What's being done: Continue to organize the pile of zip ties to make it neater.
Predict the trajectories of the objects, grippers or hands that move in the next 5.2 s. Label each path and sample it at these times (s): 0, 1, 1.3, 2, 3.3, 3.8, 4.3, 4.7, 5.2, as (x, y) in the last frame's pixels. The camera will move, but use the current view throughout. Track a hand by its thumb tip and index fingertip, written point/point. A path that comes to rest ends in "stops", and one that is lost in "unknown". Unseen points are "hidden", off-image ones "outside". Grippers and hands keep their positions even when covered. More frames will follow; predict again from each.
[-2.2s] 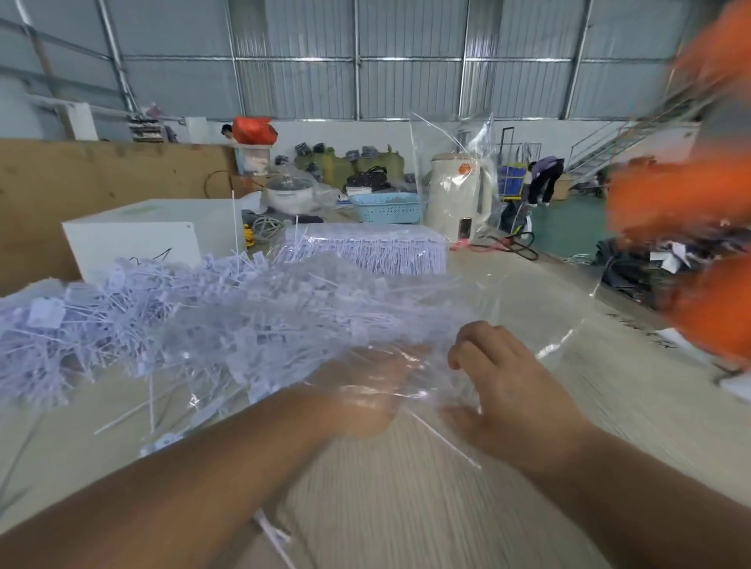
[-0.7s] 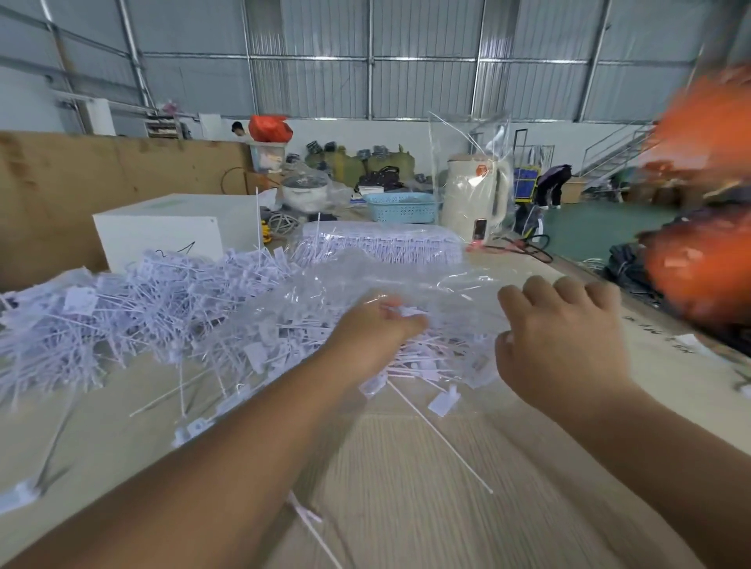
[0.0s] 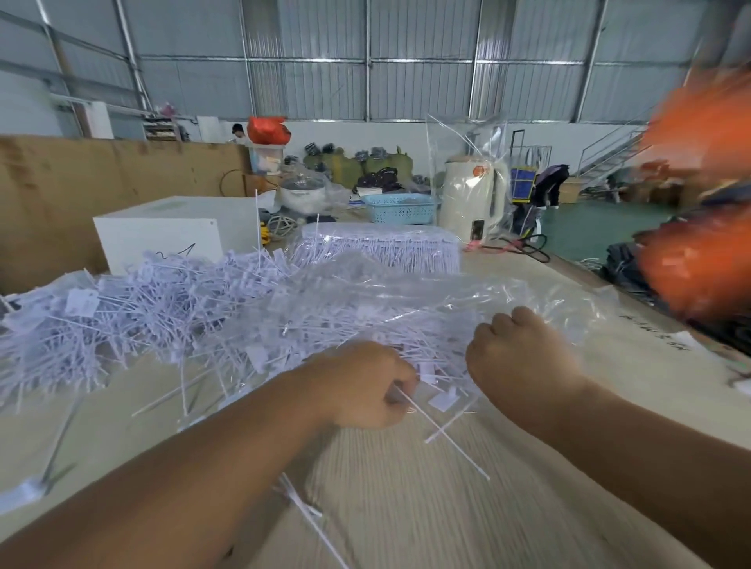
clear plastic bag: (422, 314) (419, 308) (422, 309) (424, 311) (434, 321) (401, 309) (391, 307) (382, 314) (350, 306)
batch of white zip ties: (340, 334) (353, 337) (353, 338) (344, 338) (379, 323) (368, 333) (369, 322) (359, 328) (366, 316)
left hand: (408, 401)/(411, 394) (449, 362)/(450, 325) (443, 368)/(450, 352) (438, 356)/(455, 320) (354, 382)/(353, 387) (240, 391)/(217, 396) (241, 380)/(219, 366) (240, 371)/(227, 354) (184, 361)/(183, 340)
right hand: (532, 387)/(515, 385) (492, 356)/(470, 336) (484, 345)/(478, 311) (466, 380)/(476, 345) (352, 383)/(360, 381) (292, 363)/(281, 343) (328, 349)/(319, 339) (266, 385)/(267, 372) (303, 305)/(288, 297)

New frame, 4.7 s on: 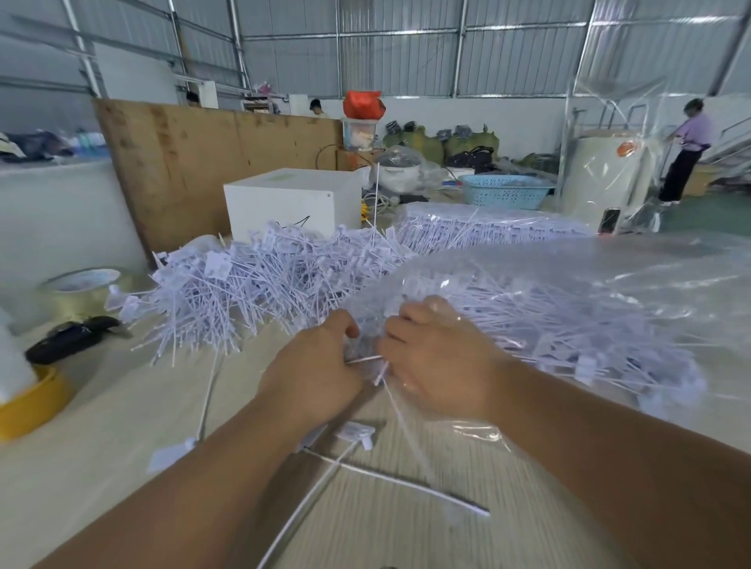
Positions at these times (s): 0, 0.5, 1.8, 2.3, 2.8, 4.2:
clear plastic bag: (552, 317) (547, 309) (587, 317) (604, 322) (594, 303) (566, 321)
batch of white zip ties: (540, 334) (544, 320) (535, 313) (545, 338) (549, 331) (547, 323)
left hand: (372, 357)/(360, 337) (324, 340)/(326, 318) (379, 372)/(334, 373) (359, 328)/(351, 332) (403, 275)/(391, 297) (329, 392)/(313, 405)
right hand: (397, 376)/(398, 362) (435, 293)/(418, 282) (480, 376)/(446, 349) (440, 375)/(437, 378) (463, 338)/(437, 319) (335, 408)/(368, 403)

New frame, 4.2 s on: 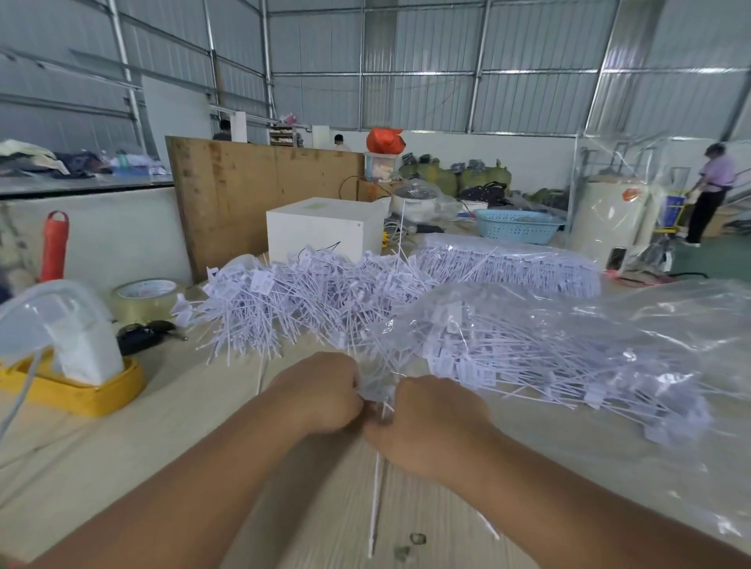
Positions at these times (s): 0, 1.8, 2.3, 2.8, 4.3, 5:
bunch of white tagged zip ties: hidden (366, 308) (367, 297) (379, 306) (393, 292) (400, 252)
left hand: (359, 397)/(346, 406) (347, 321)/(349, 327) (337, 285)/(336, 287) (364, 312)/(359, 306) (359, 302)/(353, 311) (396, 333)/(398, 319)
right hand: (367, 408)/(394, 408) (382, 292)/(380, 289) (396, 294)/(390, 303) (387, 305)/(387, 316) (382, 296)/(423, 291) (379, 268)/(414, 252)

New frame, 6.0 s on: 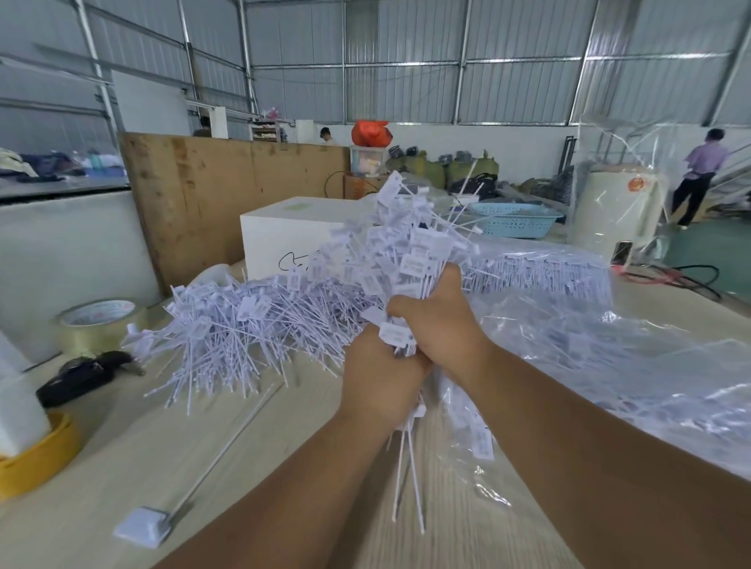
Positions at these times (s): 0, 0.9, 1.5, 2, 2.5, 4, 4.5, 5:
bunch of white tagged zip ties: (405, 276) (393, 304) (400, 309) (393, 309) (406, 295) (494, 276) (475, 267) (483, 267)
left hand: (420, 355)/(425, 353) (448, 356)/(432, 379) (368, 330)/(346, 325) (350, 349)/(352, 360) (323, 307)/(334, 300) (408, 379)/(389, 326) (444, 337)/(433, 330) (376, 362)/(372, 336)
right hand: (391, 301)/(418, 271) (387, 326)/(398, 293) (401, 355)/(410, 291) (410, 366)/(412, 301) (435, 339)/(431, 267) (509, 334)/(495, 272) (492, 341)/(471, 266) (513, 324)/(496, 267)

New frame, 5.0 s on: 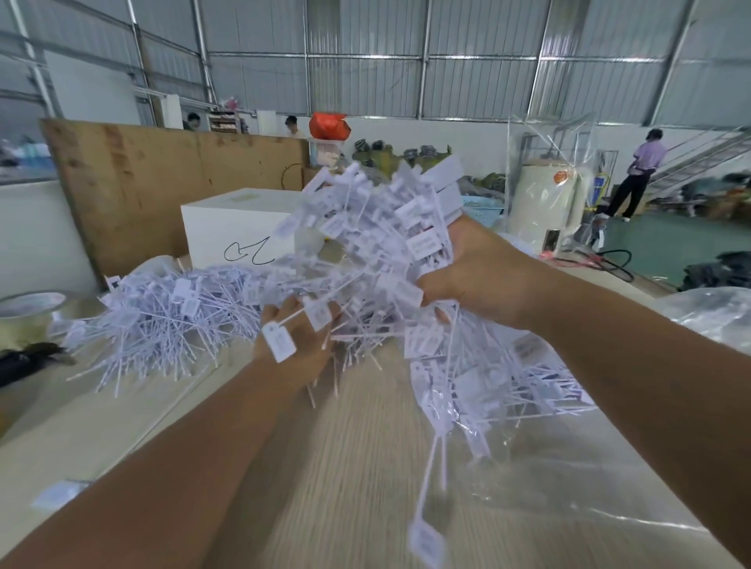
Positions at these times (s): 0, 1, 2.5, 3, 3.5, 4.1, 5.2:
clear plastic bag: (563, 411) (563, 411) (572, 412) (584, 423) (590, 357) (569, 364) (573, 370)
bunch of white tagged zip ties: (387, 246) (420, 218) (483, 222) (472, 264) (425, 369) (426, 371) (429, 389)
left hand: (310, 341)/(309, 318) (416, 393)/(415, 359) (412, 363)/(364, 316) (361, 290)/(371, 305) (359, 265)/(373, 270) (381, 295)/(359, 305) (361, 250)/(380, 258)
right hand: (414, 296)/(399, 246) (430, 279)/(425, 239) (517, 294)/(525, 213) (528, 332)/(526, 262) (503, 413)/(470, 370) (515, 426)/(507, 406) (519, 442)/(479, 400)

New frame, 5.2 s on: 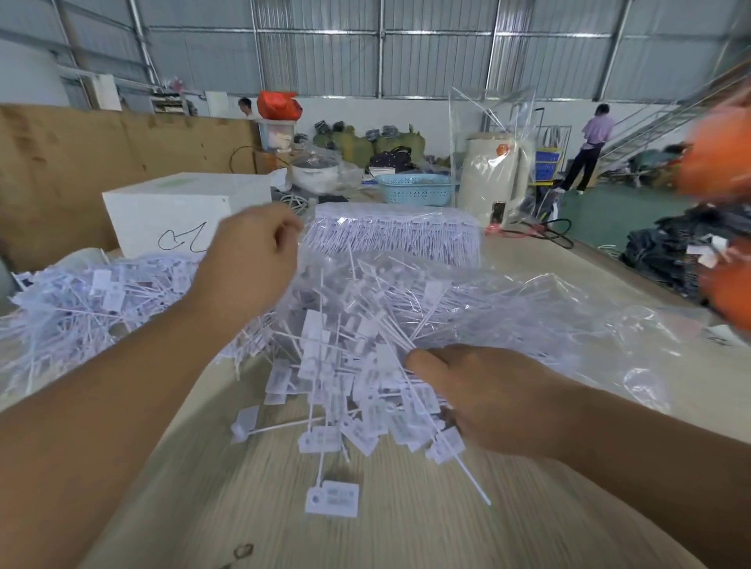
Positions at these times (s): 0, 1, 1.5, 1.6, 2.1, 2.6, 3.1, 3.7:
clear plastic bag: (487, 326) (501, 330) (507, 327) (508, 327) (508, 327) (518, 328) (519, 333) (503, 320)
bunch of white tagged zip ties: (358, 358) (333, 356) (336, 355) (336, 354) (374, 370) (361, 357) (367, 364) (372, 353)
left hand: (282, 224)/(303, 231) (431, 304)/(442, 299) (489, 331)/(459, 287) (490, 323)/(459, 280) (429, 261)/(428, 275) (373, 315)/(377, 298) (388, 294)/(392, 305) (388, 237)/(397, 231)
right hand: (446, 400)/(402, 363) (427, 395)/(416, 366) (436, 407)/(418, 374) (430, 404)/(425, 384) (374, 415)/(395, 378) (366, 414)/(390, 387) (372, 396)/(383, 353) (378, 389)/(379, 329)

